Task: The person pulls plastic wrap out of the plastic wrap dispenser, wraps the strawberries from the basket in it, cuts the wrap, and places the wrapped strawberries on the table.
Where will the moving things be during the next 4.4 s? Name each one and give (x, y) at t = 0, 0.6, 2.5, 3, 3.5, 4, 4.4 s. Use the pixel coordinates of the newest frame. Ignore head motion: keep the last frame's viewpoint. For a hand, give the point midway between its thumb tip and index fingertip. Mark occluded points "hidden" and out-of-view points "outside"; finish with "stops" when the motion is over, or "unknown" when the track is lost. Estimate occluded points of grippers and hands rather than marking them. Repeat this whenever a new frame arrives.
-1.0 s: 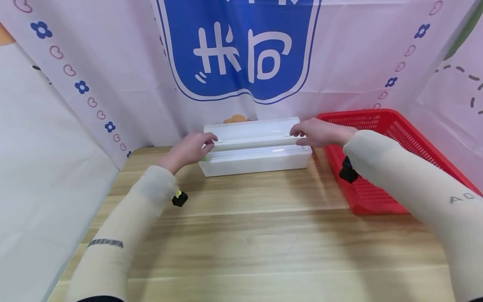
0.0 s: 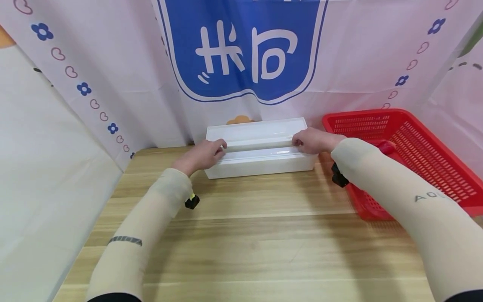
clear plastic wrap sheet: (260, 153) (259, 152) (258, 128) (257, 120) (257, 112) (256, 101) (257, 98)
left hand: (220, 151) (219, 153) (206, 110) (202, 94) (196, 72) (189, 51) (185, 42)

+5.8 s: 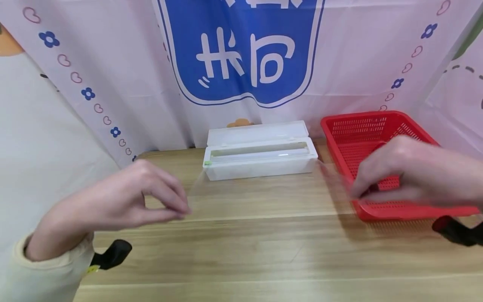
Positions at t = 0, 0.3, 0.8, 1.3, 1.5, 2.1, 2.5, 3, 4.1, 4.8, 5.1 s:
clear plastic wrap sheet: (266, 185) (268, 201) (265, 214) (263, 218) stops
left hand: (180, 218) (189, 256) (203, 278) (209, 275) (209, 273) (212, 275) (208, 273) stops
right hand: (348, 206) (342, 250) (331, 273) (321, 267) (319, 267) (317, 267) (316, 266) (322, 260) (364, 158) (361, 171) (361, 173)

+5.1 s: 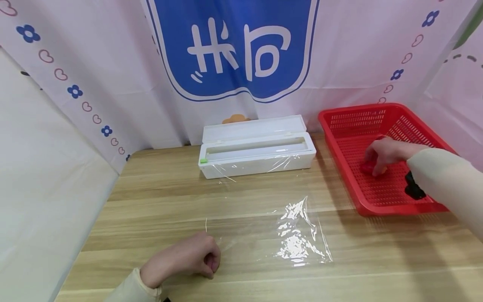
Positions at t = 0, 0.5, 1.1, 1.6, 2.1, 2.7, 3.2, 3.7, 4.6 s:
red strawberry: (373, 168) (373, 162) (370, 148) (352, 143) (304, 179) (281, 216) (274, 229) (269, 233) (267, 237)
right hand: (360, 168) (361, 163) (358, 148) (343, 145) (297, 182) (274, 218) (265, 231) (260, 234) (257, 238)

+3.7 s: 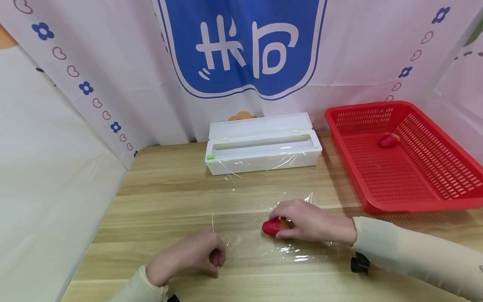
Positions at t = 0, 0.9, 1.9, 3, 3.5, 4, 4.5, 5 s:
clear plastic wrap sheet: (267, 212) (267, 212) (267, 212) (266, 204) (267, 201) stops
left hand: (209, 270) (210, 266) (210, 262) (218, 237) (217, 232) (216, 229) (211, 228) (232, 222)

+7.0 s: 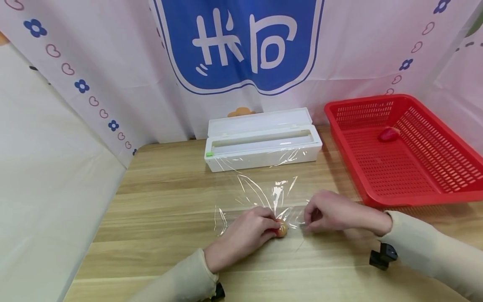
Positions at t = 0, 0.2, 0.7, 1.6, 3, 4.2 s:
clear plastic wrap sheet: (267, 196) (267, 196) (267, 196) (267, 196) (267, 189) (266, 185)
red strawberry: (276, 228) (277, 229) (277, 228) (277, 228) (274, 220) (272, 211)
left hand: (273, 231) (273, 230) (274, 231) (273, 229) (267, 218) (264, 209)
right hand: (301, 230) (306, 229) (310, 224) (300, 219) (270, 220) (266, 210)

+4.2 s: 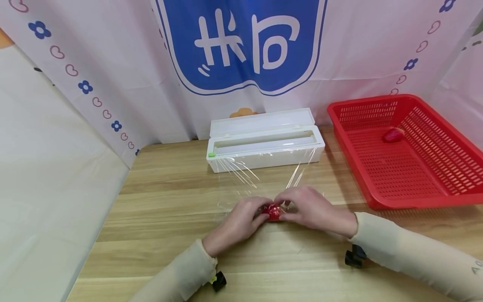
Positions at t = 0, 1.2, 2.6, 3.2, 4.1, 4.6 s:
clear plastic wrap sheet: (269, 186) (269, 182) (268, 176) stops
red strawberry: (274, 212) (272, 204) (269, 192) (268, 187) stops
left hand: (266, 210) (265, 204) (263, 193) (262, 187) (231, 170) (209, 161)
right hand: (268, 211) (269, 204) (268, 189) (267, 185) stops

